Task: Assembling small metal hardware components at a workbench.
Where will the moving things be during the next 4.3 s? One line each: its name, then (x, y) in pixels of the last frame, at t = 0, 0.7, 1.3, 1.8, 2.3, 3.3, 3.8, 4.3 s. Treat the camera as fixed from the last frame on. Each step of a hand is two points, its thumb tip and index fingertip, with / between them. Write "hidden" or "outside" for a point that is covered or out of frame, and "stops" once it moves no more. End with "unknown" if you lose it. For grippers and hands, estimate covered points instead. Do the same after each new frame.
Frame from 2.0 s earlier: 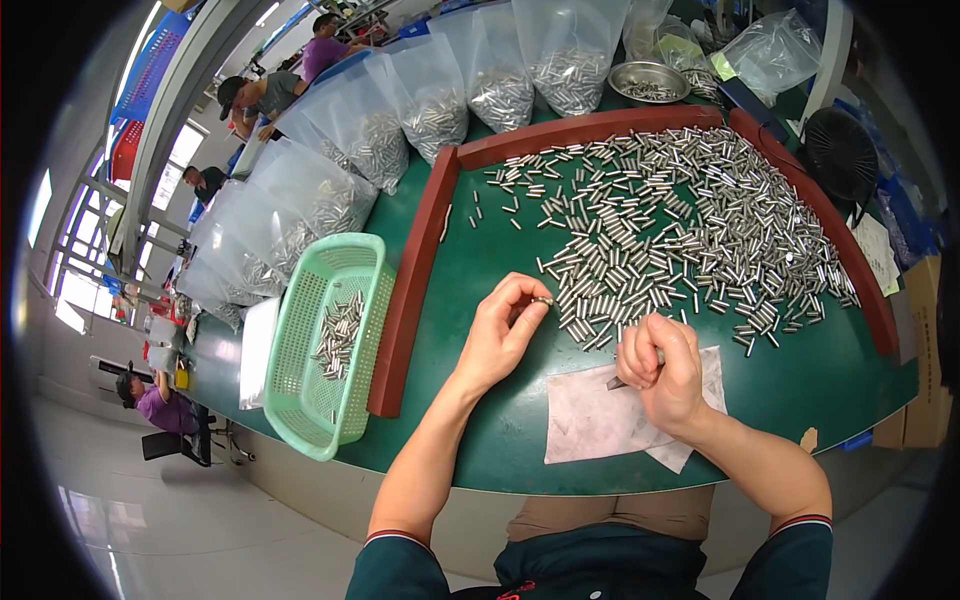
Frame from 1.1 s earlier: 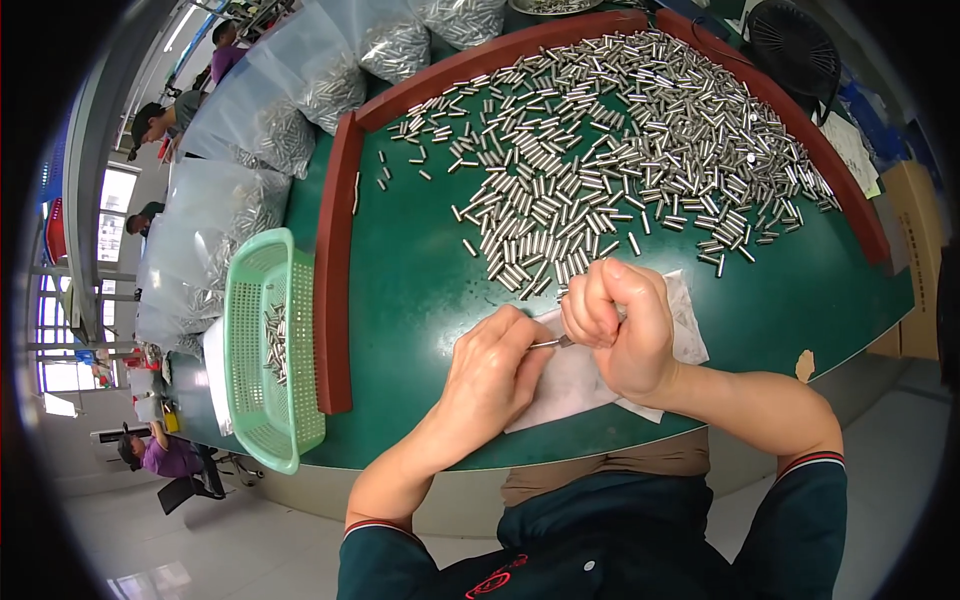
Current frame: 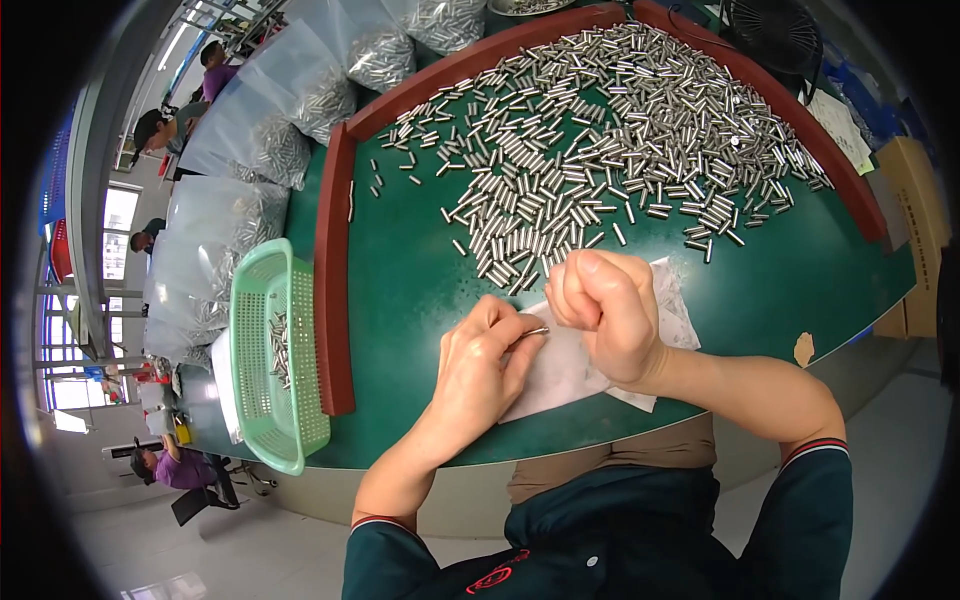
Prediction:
small steel pin: (537, 331) (540, 336) (539, 336) (539, 337) (516, 315) (470, 270) (464, 270) hidden
left hand: (534, 344)/(531, 332) (531, 348)/(519, 340) (531, 349)/(519, 341) (531, 350)/(518, 345) (536, 349)/(523, 343) (455, 272)/(473, 254) (443, 262)/(473, 251) (451, 265)/(451, 248)
right hand: (579, 259)/(595, 319) (578, 252)/(593, 313) (567, 255)/(588, 314) (565, 257)/(588, 316) (539, 286)/(558, 327) (558, 264)/(584, 318) unknown

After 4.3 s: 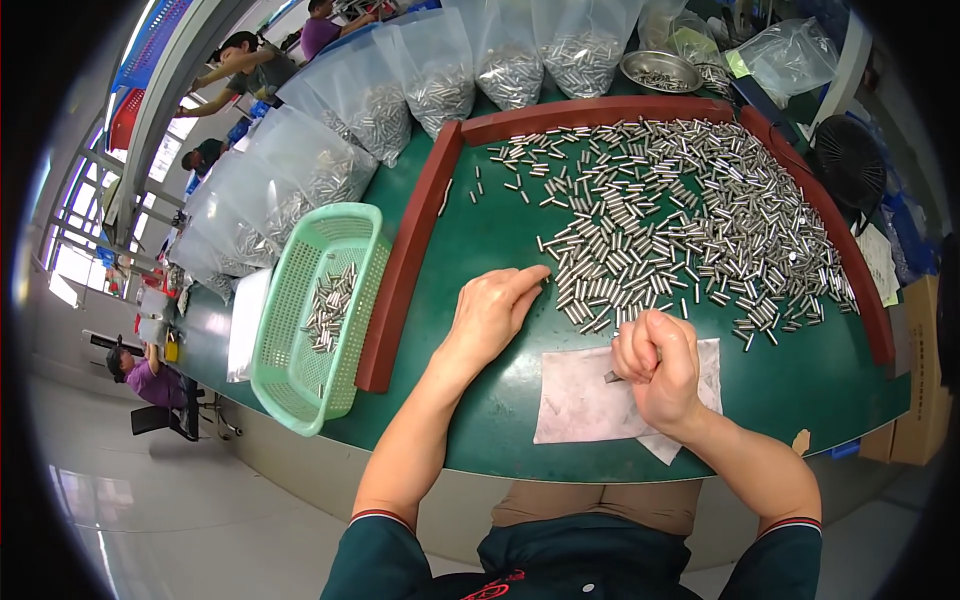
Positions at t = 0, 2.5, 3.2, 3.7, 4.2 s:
left hand: (532, 290)/(537, 275) (546, 310)/(564, 292) (550, 317)/(545, 308) (548, 300)/(561, 292) (553, 301)/(566, 299)

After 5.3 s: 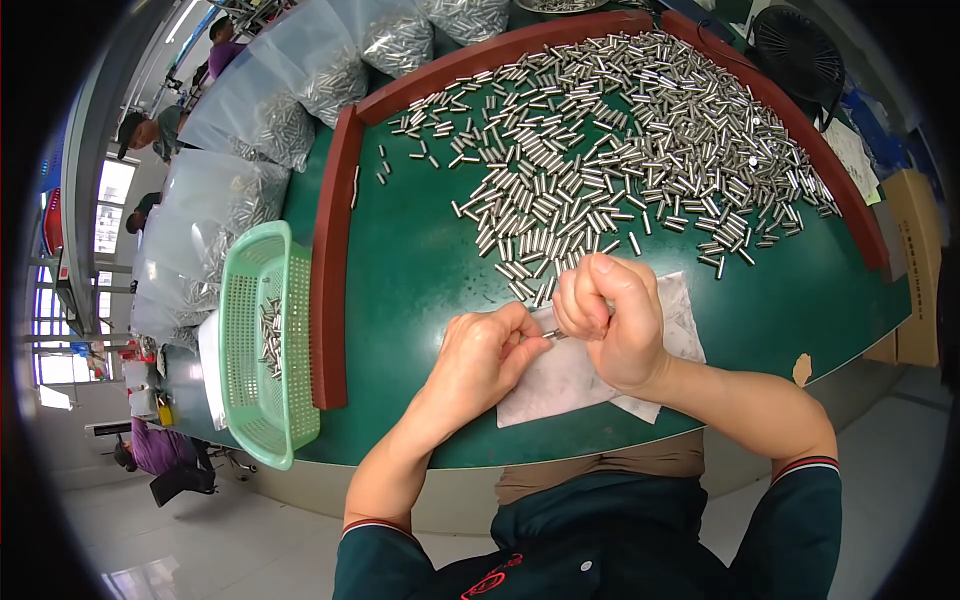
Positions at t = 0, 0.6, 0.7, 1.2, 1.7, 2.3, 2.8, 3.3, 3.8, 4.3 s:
small steel pin: (549, 334) (455, 294) hidden hidden hidden hidden hidden hidden hidden hidden
small steel pin: hidden hidden hidden hidden (523, 281) (520, 291) (550, 330) (550, 330) (544, 328) (507, 278)
left hand: (537, 347)/(523, 342) (463, 277)/(477, 281) (488, 297)/(492, 286) (474, 277)/(478, 282) (486, 292)/(487, 277) (508, 305)/(500, 300) (542, 338)/(530, 334) (539, 339)/(526, 337) (542, 333)/(529, 333) (484, 285)/(499, 285)

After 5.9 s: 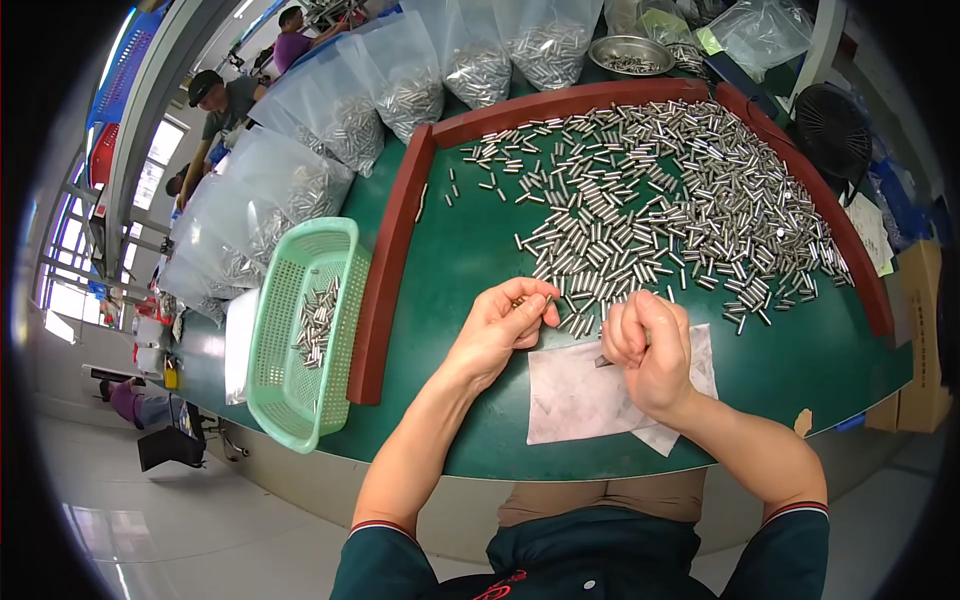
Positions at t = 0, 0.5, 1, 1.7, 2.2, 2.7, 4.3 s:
left hand: (539, 296)/(550, 297) (540, 297)/(553, 296) (546, 325)/(559, 311) (547, 318)/(544, 315) (537, 301)/(546, 305) (527, 293)/(541, 303) (530, 296)/(542, 298)

